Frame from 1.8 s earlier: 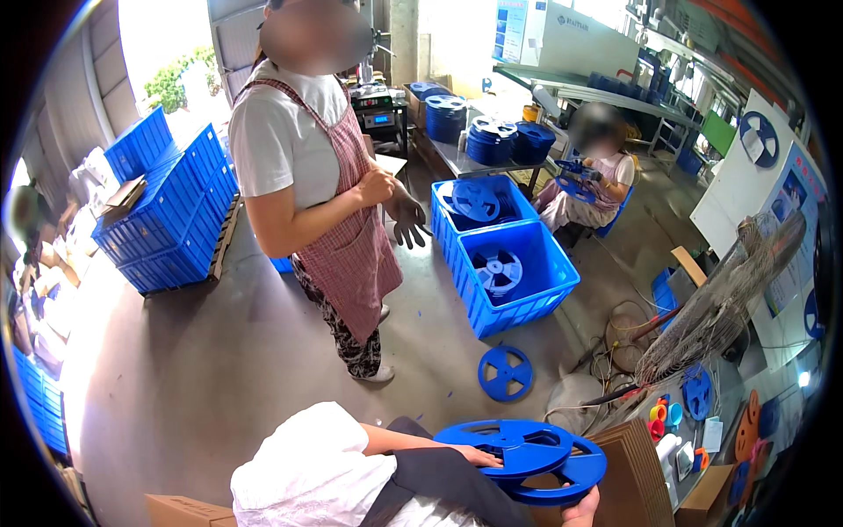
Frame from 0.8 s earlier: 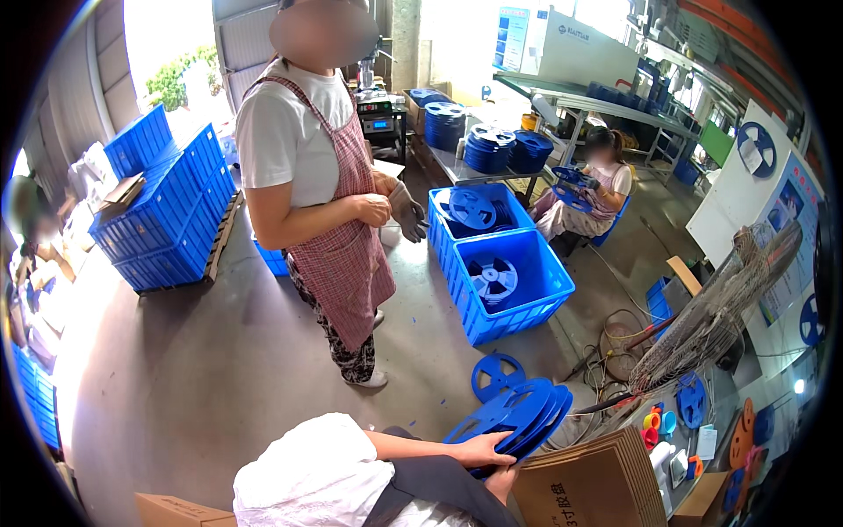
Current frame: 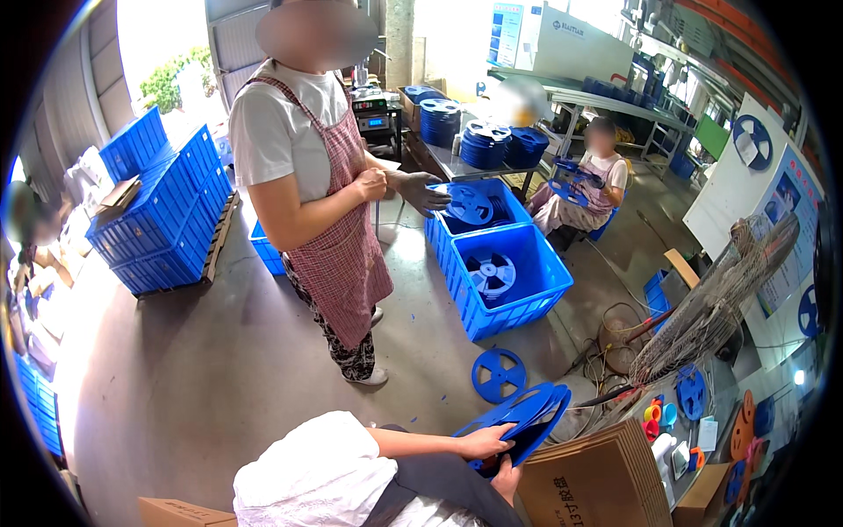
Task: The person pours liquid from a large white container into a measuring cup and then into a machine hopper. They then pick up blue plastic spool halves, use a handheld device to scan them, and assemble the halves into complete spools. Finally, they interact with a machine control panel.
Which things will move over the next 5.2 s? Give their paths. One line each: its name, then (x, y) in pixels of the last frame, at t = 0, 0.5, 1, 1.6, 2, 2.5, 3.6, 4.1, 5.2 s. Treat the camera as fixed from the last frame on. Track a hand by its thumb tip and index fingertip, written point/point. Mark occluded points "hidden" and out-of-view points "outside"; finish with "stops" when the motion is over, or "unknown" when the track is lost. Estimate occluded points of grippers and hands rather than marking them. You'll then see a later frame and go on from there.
blue plastic spool: (519, 422) (519, 422) (520, 426) (539, 431) (533, 430) (529, 426) stops
left hand: (509, 441)/(515, 424) (508, 451)/(517, 429) (504, 456)/(517, 432) (515, 432)/(528, 420) (498, 422)/(514, 424) (490, 413)/(497, 425) (484, 394)/(488, 417) (502, 417)/(510, 416) (520, 420)/(550, 378)
right hand: (502, 453)/(508, 441) (515, 448)/(498, 446) (518, 450)/(513, 440) (539, 457)/(519, 448) (540, 469)/(513, 463) (539, 470)/(514, 477) (547, 452)/(524, 463) (537, 440)/(520, 441) (546, 422)/(537, 413)

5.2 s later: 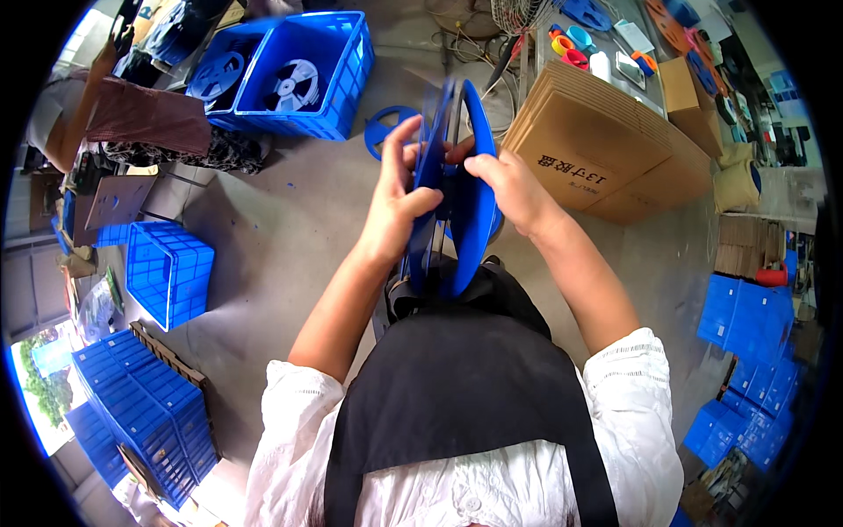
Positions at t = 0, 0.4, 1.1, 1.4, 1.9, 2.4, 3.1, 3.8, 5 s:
blue plastic spool: (450, 191) (453, 190) (446, 197) (447, 193) (449, 192) (446, 190) (441, 152) (447, 157) (444, 172)
left hand: (439, 199)/(419, 119) (427, 181)/(384, 102) (378, 129)/(381, 171) (374, 133)/(375, 185) (382, 137)/(400, 120) (380, 143)/(401, 100) (426, 130)/(400, 71) (425, 221)/(401, 147) (407, 171)/(399, 136)
right hand: (471, 163)/(452, 161) (487, 117)/(475, 162) (484, 108)/(476, 169) (489, 110)/(486, 170) (505, 112)/(502, 173) (510, 112)/(507, 176) (499, 83)/(483, 137) (516, 95)/(485, 140) (509, 110)/(498, 124)

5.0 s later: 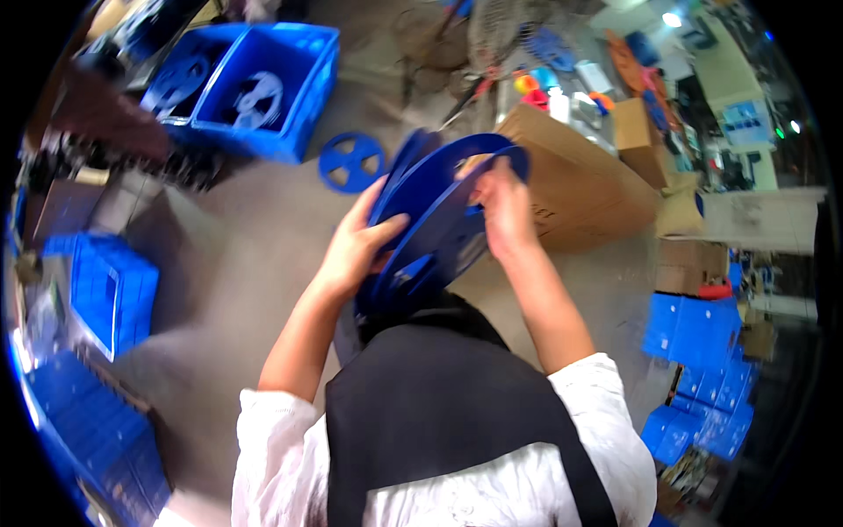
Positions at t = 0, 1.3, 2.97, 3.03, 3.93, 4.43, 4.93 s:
blue plastic spool: (435, 221) (405, 213) (759, 245) (758, 244) (734, 219) (740, 192) (741, 182)
left hand: (402, 221)/(388, 180) (366, 215)/(357, 199) (676, 278)/(680, 260) (677, 278)/(682, 262) (720, 209)/(716, 202) (712, 210)/(712, 201) (705, 191)/(707, 190)
right hand: (500, 164)/(486, 176) (749, 449)/(700, 500) (682, 280)/(677, 278) (684, 283)/(678, 279) (728, 249)/(720, 245) (717, 199)/(711, 199) (711, 199)/(708, 200)

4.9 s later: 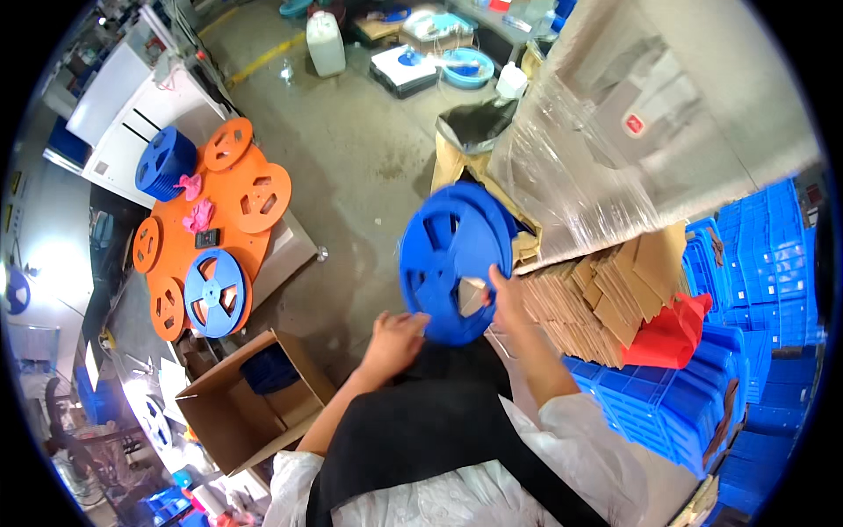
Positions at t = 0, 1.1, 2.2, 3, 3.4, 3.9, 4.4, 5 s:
blue plastic spool: (456, 263) (477, 239) hidden hidden (284, 30) stops
touchscreen control pendant: hidden (200, 65) (200, 65) (199, 60) (198, 31) (202, 23) stops
left hand: (418, 339)/(426, 318) (328, 235)/(329, 225) (266, 130)/(260, 129) (228, 88)/(219, 99) (226, 57)/(223, 74) (219, 49)/(223, 65) stops
right hand: (490, 265)/(485, 273) (451, 240)/(460, 219) (435, 134)/(441, 124) (277, 47)/(273, 48) (232, 39)/(223, 38) (229, 23)/(220, 22) (220, 28)/(213, 30) (222, 29)/(214, 34)

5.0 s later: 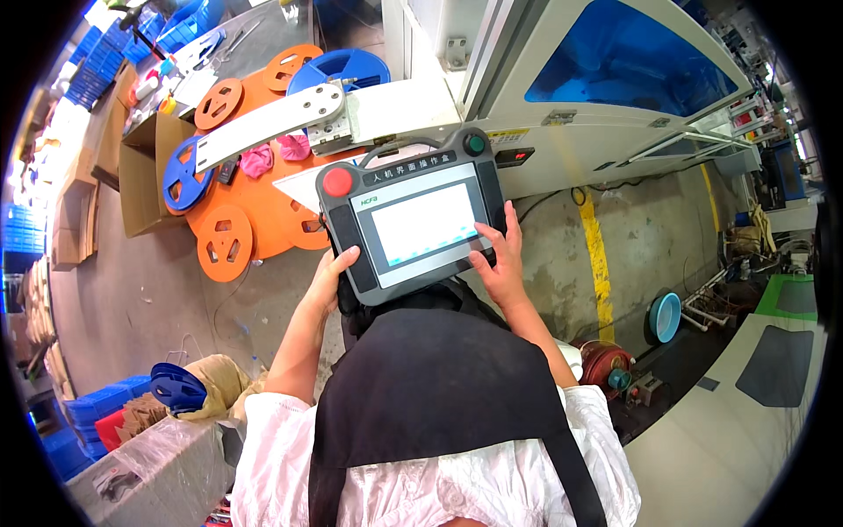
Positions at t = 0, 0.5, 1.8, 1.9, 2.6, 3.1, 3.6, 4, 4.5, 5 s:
touchscreen control pendant: (415, 217) (415, 217) (415, 218) (413, 218) (425, 220) (421, 221) (418, 219) (421, 218) (428, 218) (436, 217)

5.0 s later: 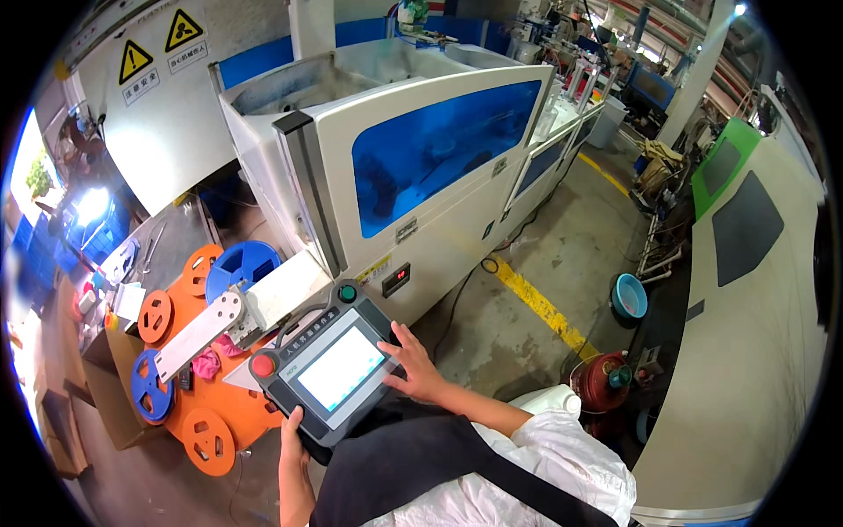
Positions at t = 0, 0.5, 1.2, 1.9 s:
right hand: (382, 379)/(380, 344) (376, 404)/(368, 383) (360, 313)/(357, 292) (392, 343)/(400, 308)

